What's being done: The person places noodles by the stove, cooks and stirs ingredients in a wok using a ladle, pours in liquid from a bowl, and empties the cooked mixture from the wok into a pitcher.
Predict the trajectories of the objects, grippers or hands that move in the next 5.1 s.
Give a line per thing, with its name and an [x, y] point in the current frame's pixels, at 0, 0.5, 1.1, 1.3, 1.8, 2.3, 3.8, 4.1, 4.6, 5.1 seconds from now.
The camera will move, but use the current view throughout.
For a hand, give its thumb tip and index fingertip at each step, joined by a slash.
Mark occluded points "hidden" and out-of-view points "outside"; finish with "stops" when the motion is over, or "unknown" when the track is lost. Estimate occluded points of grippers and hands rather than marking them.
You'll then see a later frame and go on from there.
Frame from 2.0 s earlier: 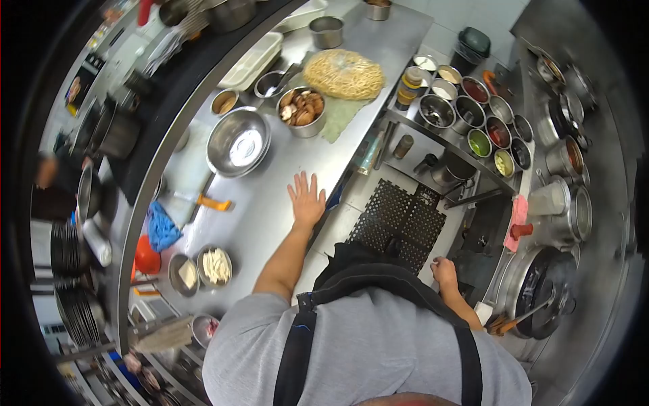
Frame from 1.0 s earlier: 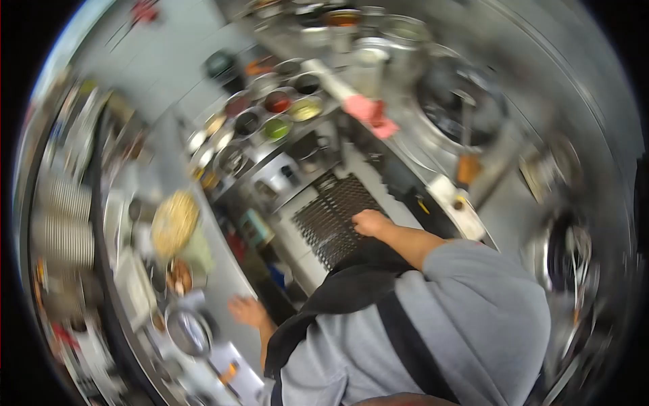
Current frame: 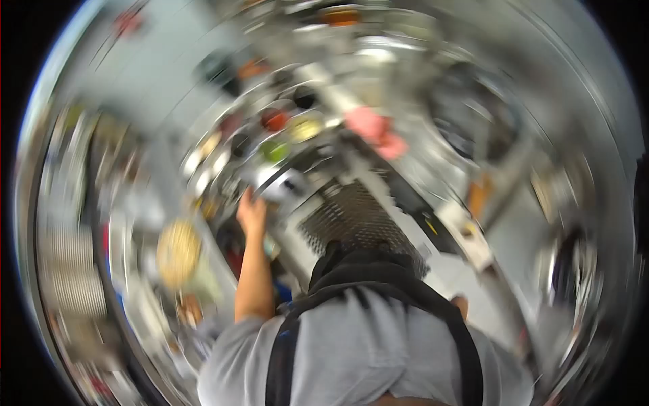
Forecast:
clear bag of yellow noodles: [178, 252] [182, 246] [171, 245] [149, 241] [345, 213] [538, 309] [566, 338] stops
wire skimmer with dark wooden handle: [586, 263] [586, 263] [586, 263] [586, 263] [586, 263] [586, 263] [588, 263] [596, 258] [593, 332] [574, 334]
small steel pot: hidden hidden hidden hidden hidden hidden [586, 288] [591, 278] [580, 342] hidden
left hand: [261, 198]/[250, 189] [160, 257]/[156, 253] [144, 247]/[141, 247] [123, 244]/[120, 237] [294, 217]/[282, 186] [566, 321]/[571, 321] [582, 299]/[583, 293] [585, 291]/[585, 288] [579, 343]/[579, 340] [552, 316]/[550, 314]
right hand: [447, 302]/[450, 302] [348, 221]/[349, 218] [387, 248]/[390, 245] [393, 259]/[397, 255] [435, 360]/[435, 361] [429, 390]/[427, 390] [586, 310]/[589, 304] [593, 308]/[598, 299] [568, 361]/[568, 361] [553, 367]/[552, 366]

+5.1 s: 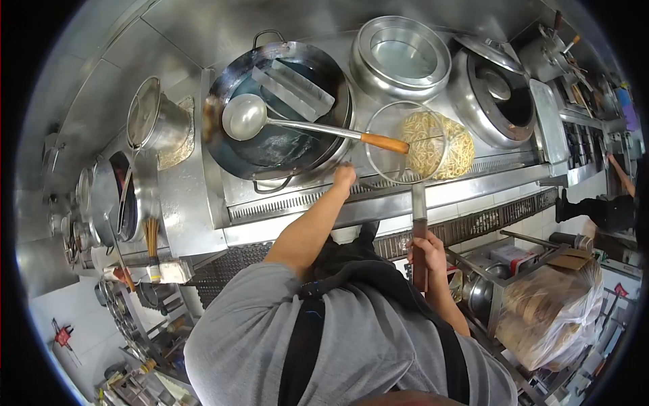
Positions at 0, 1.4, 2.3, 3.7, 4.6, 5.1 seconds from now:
wire skimmer with dark wooden handle: [408, 147] [382, 144] stops
flat metal plate with wire handle: [294, 89] [222, 92] [286, 235] [307, 227] stops
steel ladle with orange wooden handle: [307, 126] [307, 126] [305, 149] [490, 181] [485, 182] [468, 173]
blue-black wok: [277, 110] [277, 110] [277, 110] [272, 76] [322, 10] [320, 47]
left hand: [352, 167]/[351, 168] [214, 80]/[211, 83] [270, 242]/[273, 243] [291, 81]/[279, 91] outside [293, 64]/[284, 78]
right hand: [418, 239]/[415, 238] [424, 214]/[428, 204] [348, 181]/[347, 176] [479, 243]/[487, 230] [473, 236]/[482, 222] [456, 221]/[466, 208]

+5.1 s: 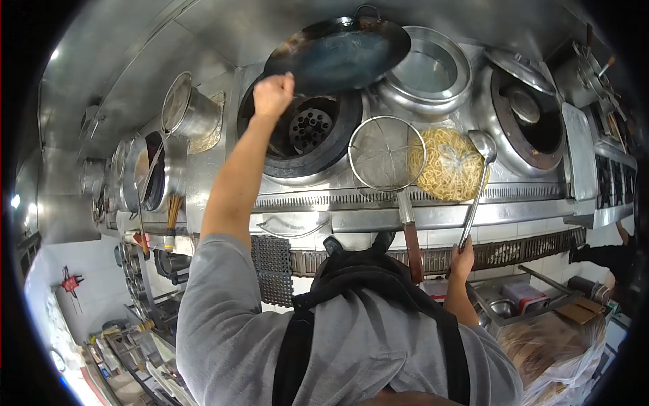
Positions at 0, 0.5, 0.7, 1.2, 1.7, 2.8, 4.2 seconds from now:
steel ladle with orange wooden handle: [475, 198] [456, 203] [439, 227] hidden hidden hidden hidden
steel ladle with wooden handle: [139, 215] [139, 215] [139, 215] [139, 215] [139, 215] [128, 196] [139, 196]
left hand: [291, 74]/[285, 87] [288, 127]/[280, 120] [285, 240]/[281, 225] [281, 327]/[283, 326] [207, 319]/[208, 317] [121, 241]/[123, 237] [134, 256]/[132, 250]
right hand: [456, 247]/[469, 235] [448, 242]/[455, 228] [371, 231]/[369, 215] [240, 304]/[240, 297] [197, 290]/[193, 283] [140, 218]/[137, 207] [146, 214]/[143, 205]

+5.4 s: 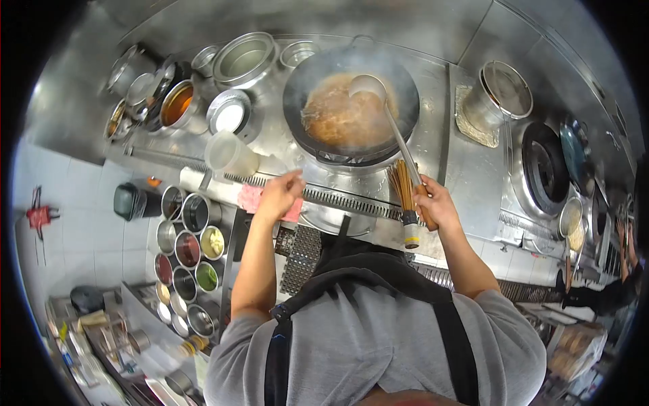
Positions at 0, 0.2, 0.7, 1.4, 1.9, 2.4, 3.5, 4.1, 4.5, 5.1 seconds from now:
steel ladle with wooden handle: [396, 134] [393, 130] [388, 129] [371, 150] [371, 175] stops
left hand: [304, 184]/[302, 175] [326, 126]/[327, 112] [343, 114]/[351, 106] [328, 156]/[327, 146] [348, 167]/[337, 170] [341, 165]/[328, 170] [345, 166]/[331, 173] [342, 165]/[328, 171] [345, 163]/[332, 171] [347, 164]/[334, 171]
right hand: [415, 197]/[419, 176] [409, 207]/[416, 183] [393, 228]/[406, 200] [391, 217]/[397, 196] [396, 265]/[397, 268] [385, 244]/[390, 238] [383, 245]/[388, 239] [386, 244]/[390, 236] stops

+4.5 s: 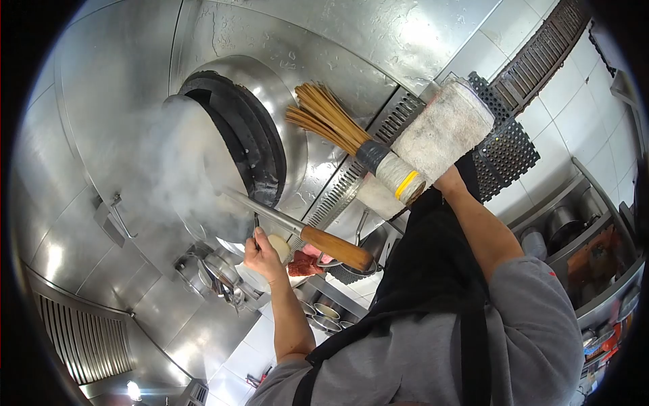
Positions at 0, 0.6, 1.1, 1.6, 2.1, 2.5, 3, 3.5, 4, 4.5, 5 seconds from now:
left hand: [256, 229]/[264, 244] [256, 228]/[263, 243] [256, 227]/[264, 243] [256, 225]/[263, 241] [242, 258]/[239, 259] [214, 320]/[210, 317] [197, 214]/[197, 211] [225, 250]/[219, 246] [242, 236]/[236, 233] [244, 243]/[231, 236] [241, 234]/[238, 230]
right hand: [423, 163]/[419, 149] [422, 163]/[417, 148] [422, 164]/[418, 148] [421, 163]/[417, 146] [507, 196]/[512, 182] [488, 162]/[496, 154] [448, 278]/[460, 273] [400, 267]/[412, 260] [389, 279]/[401, 273] [402, 273]/[413, 268] [422, 274]/[433, 270]

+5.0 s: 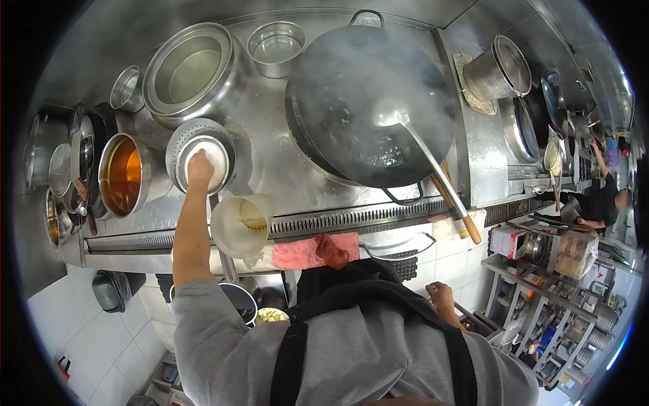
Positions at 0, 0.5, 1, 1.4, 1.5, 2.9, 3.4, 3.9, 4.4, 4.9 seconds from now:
left hand: [205, 161]/[203, 152] [221, 164]/[202, 146] [215, 161]/[203, 145] [203, 160]/[201, 151] [202, 158]/[199, 152] [188, 160]/[186, 154] [179, 94]/[175, 92] [232, 93]/[232, 89] [200, 190]/[198, 198] [195, 187]/[186, 178]
right hand: [428, 287]/[430, 288] [426, 283]/[428, 284] [423, 281]/[425, 282] [424, 279]/[426, 280] [423, 278]/[426, 279] [420, 274]/[423, 276] [425, 275]/[427, 277] [421, 283]/[422, 287] [415, 271]/[420, 275] [457, 212]/[463, 202]

